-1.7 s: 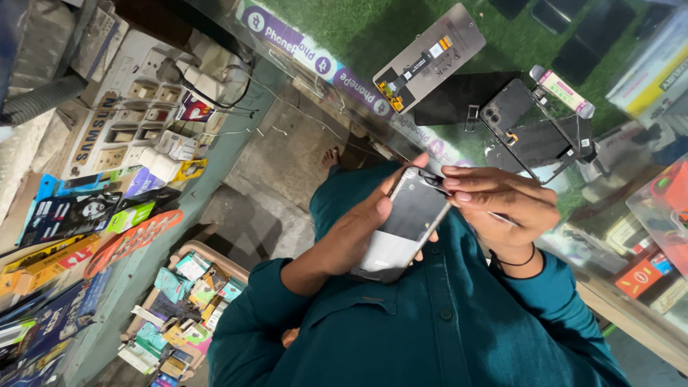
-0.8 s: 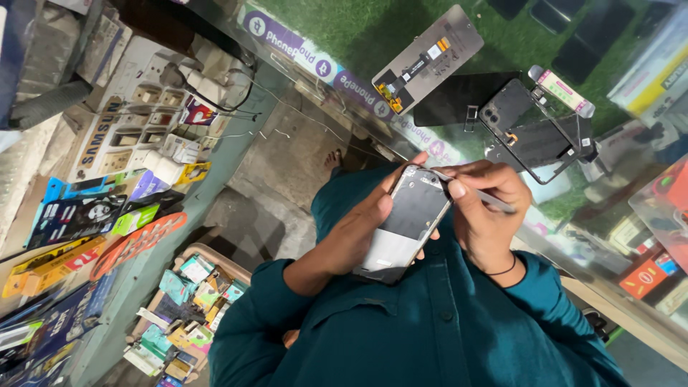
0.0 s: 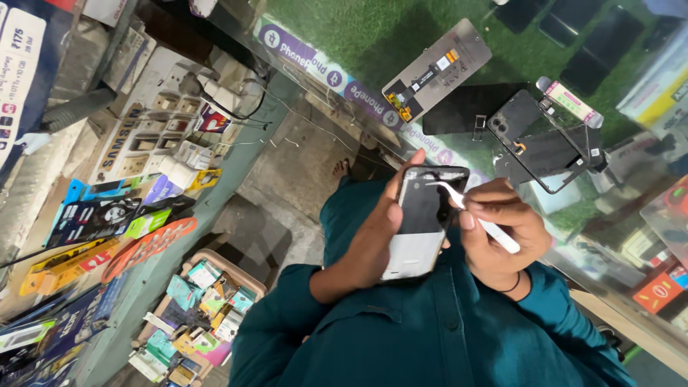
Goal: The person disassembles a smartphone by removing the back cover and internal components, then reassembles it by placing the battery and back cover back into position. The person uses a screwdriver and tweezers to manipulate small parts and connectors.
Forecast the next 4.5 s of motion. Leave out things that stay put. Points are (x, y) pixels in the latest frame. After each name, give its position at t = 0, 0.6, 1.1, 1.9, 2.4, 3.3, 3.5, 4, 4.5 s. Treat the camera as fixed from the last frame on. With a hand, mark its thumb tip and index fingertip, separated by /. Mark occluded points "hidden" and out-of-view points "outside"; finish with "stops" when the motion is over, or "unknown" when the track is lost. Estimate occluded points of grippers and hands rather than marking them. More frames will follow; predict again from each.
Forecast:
black and silver phone chassis: (421, 224) (462, 231) (476, 227) (438, 220) (455, 247) (496, 282) (502, 281) stops
curved metal tweezers: (476, 215) (507, 220) (514, 213) (471, 213) (567, 245) (585, 312) (590, 313) (567, 305) (568, 299)
left hand: (392, 207)/(422, 156) (436, 228)/(450, 168) (455, 222)/(464, 162) (423, 204)/(443, 152) (426, 210)/(466, 170) (479, 251)/(517, 206) (488, 254)/(520, 205) (493, 260)/(519, 207) (493, 258)/(521, 205)
right hand: (467, 209)/(478, 203) (490, 217)/(511, 218) (495, 207)/(513, 209) (451, 202)/(465, 205) (540, 240)/(556, 230) (532, 255)/(564, 253) (535, 256)/(570, 253) (524, 249)/(555, 247) (515, 246)/(549, 244)

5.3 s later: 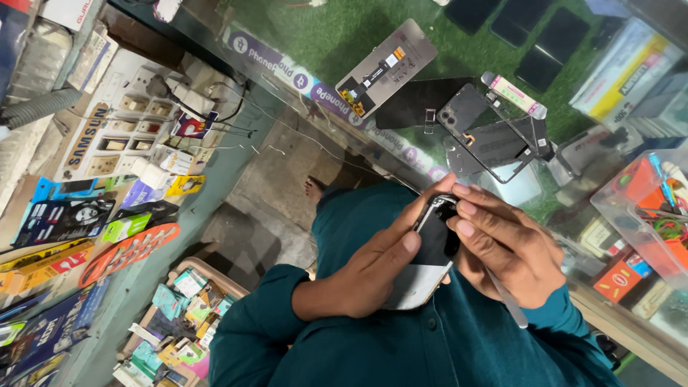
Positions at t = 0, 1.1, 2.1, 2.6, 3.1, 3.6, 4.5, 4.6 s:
black and silver phone chassis: (426, 254) (425, 252) (424, 266) (424, 267) (429, 271) (430, 269) (434, 257) (433, 256)
curved metal tweezers: (488, 267) (501, 253) (481, 266) (484, 268) (517, 262) (517, 262) (564, 267) (554, 261)
left hand: (414, 233)/(444, 185) (409, 225)/(443, 181) (408, 229)/(451, 196) (409, 231)/(452, 199) (415, 233)/(460, 200) (415, 233)/(460, 196) (407, 229)/(449, 184) (403, 229)/(446, 180)
right hand: (447, 221)/(467, 221) (465, 241)/(475, 222) (445, 255)/(460, 248) (450, 265)/(460, 253) (478, 247)/(500, 241) (472, 233)/(498, 226) (526, 253)/(537, 238) (511, 242)/(526, 232)

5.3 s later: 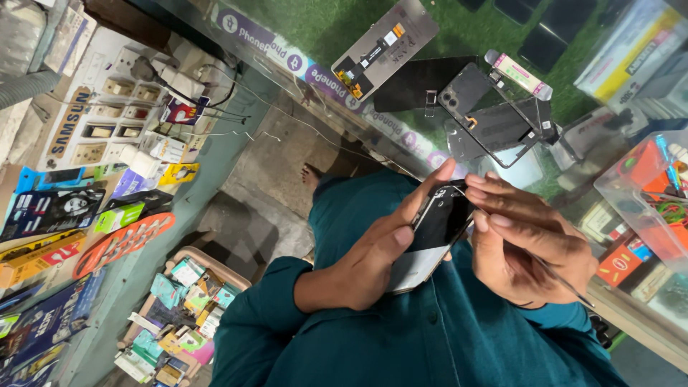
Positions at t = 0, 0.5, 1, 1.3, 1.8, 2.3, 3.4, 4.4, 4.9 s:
black and silver phone chassis: (430, 236) (433, 236) (436, 237) (436, 236) (435, 232) (437, 234) (454, 239) (456, 244) (455, 244)
curved metal tweezers: (532, 256) (551, 207) (557, 207) (551, 201) (545, 194) (542, 194) (583, 236) (548, 227) (548, 228)
left hand: (409, 225)/(444, 167) (413, 226)/(449, 177) (414, 231)/(450, 178) (418, 229)/(446, 175) (419, 219)/(446, 163) (419, 220)/(447, 163) (434, 211)/(475, 162) (440, 208)/(482, 170) (440, 207)/(483, 171)
right hand: (480, 215)/(505, 214) (496, 190)/(524, 190) (501, 192)/(531, 191) (494, 187)/(523, 186) (493, 183)/(518, 188) (484, 186)/(506, 188) (513, 200)/(545, 196) (505, 190)/(516, 188) (507, 190)/(518, 187)

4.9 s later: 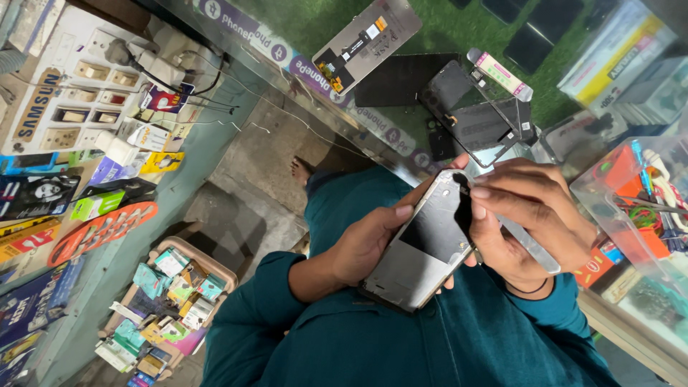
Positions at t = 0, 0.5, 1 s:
curved metal tweezers: (511, 228) (496, 233) (491, 240)
right hand: (475, 189)/(485, 188) (463, 203)/(473, 195) (462, 205)/(470, 199)

